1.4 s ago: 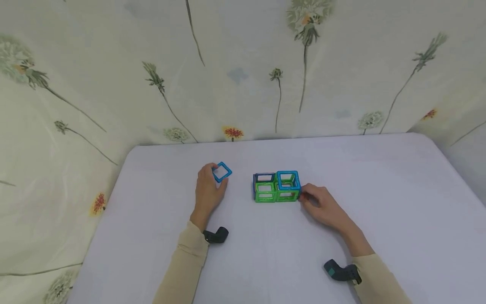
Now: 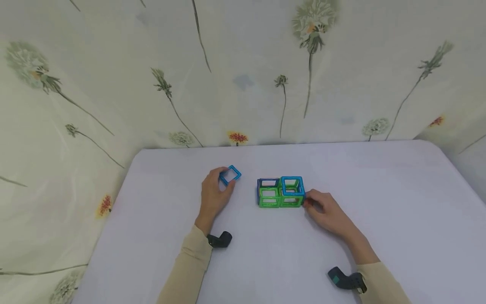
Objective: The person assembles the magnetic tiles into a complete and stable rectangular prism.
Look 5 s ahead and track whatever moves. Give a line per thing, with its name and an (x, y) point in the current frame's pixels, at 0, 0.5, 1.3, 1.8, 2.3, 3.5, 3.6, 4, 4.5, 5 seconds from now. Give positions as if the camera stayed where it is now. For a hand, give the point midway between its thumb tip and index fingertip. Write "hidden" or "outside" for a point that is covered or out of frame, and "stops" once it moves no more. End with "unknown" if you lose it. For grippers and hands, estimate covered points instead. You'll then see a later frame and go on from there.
blue square magnetic tile: (231, 176) (231, 171) (237, 171) (240, 173) (248, 176) (263, 184) (263, 184) (267, 186) stops
left hand: (241, 174) (242, 171) (246, 170) (249, 174) (256, 177) (271, 187) (271, 187) (275, 189) stops

